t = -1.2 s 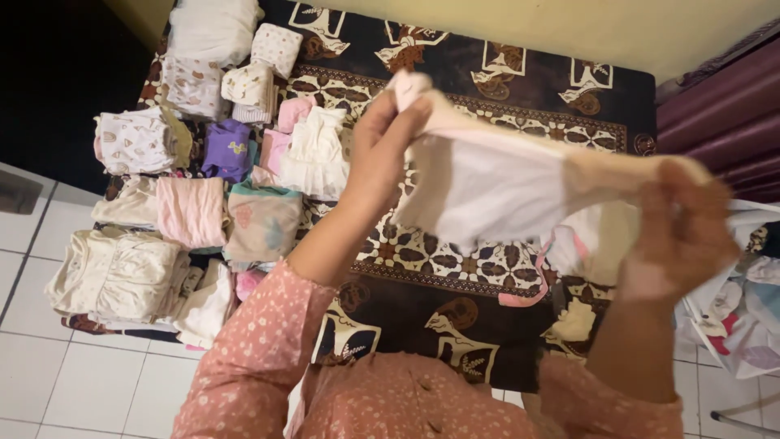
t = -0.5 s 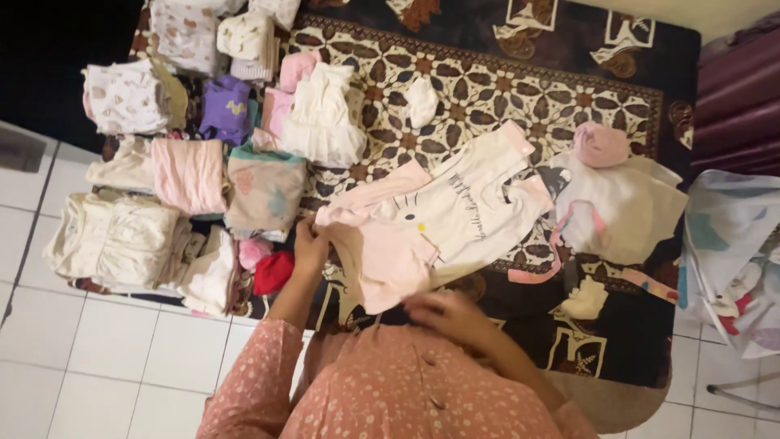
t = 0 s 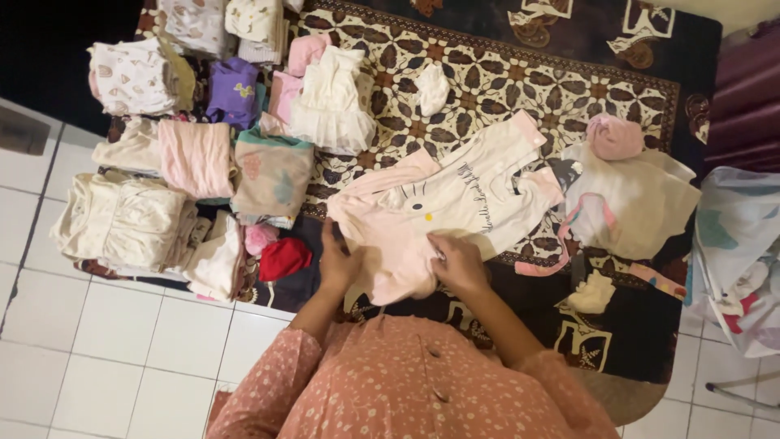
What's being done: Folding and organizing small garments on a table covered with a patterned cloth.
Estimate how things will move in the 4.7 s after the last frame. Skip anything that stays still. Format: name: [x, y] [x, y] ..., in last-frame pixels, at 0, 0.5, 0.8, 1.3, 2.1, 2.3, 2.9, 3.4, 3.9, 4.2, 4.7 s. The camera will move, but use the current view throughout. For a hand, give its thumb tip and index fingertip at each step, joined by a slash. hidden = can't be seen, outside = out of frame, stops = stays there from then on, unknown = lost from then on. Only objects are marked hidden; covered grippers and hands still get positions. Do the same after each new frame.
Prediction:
pink and white Hello Kitty baby romper: [436, 207] [438, 211] [438, 210] [430, 245] [428, 246] [408, 247] [398, 246] [400, 241] stops
left hand: [361, 249]/[323, 220] [360, 251]/[336, 217] [371, 274]/[336, 236] [325, 299]/[317, 260] [412, 256]/[412, 232] [468, 245]/[470, 214] [453, 226]/[456, 226] [456, 233]/[459, 231] [465, 244]/[466, 237] [466, 245]/[465, 239] [463, 255]/[471, 241]
right hand: [433, 258]/[433, 233] [504, 239]/[513, 214] [520, 207]/[529, 199] [541, 285]/[541, 279] [501, 204]/[519, 197] [483, 220]/[486, 213] [467, 246]/[465, 217] [492, 243]/[491, 236] [488, 247]/[489, 240] [481, 251]/[482, 242] [491, 248]/[494, 245]

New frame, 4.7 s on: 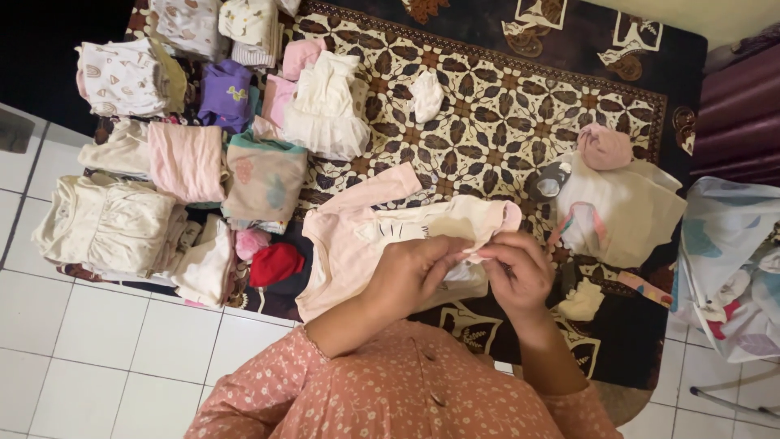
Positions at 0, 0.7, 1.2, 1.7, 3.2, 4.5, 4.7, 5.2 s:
left hand: [454, 256]/[462, 243] [455, 253]/[460, 245] [455, 241]/[453, 236] [456, 240]/[461, 235] [453, 231]/[451, 221] [439, 234]/[438, 214] [442, 233]/[438, 216] [438, 229]/[432, 211]
right hand: [482, 251]/[485, 247] [481, 249]/[485, 242] [483, 236]/[488, 236] [485, 237]/[473, 235] [472, 231]/[471, 227] [461, 231]/[469, 230] [458, 236]/[466, 233] [457, 238]/[462, 233]

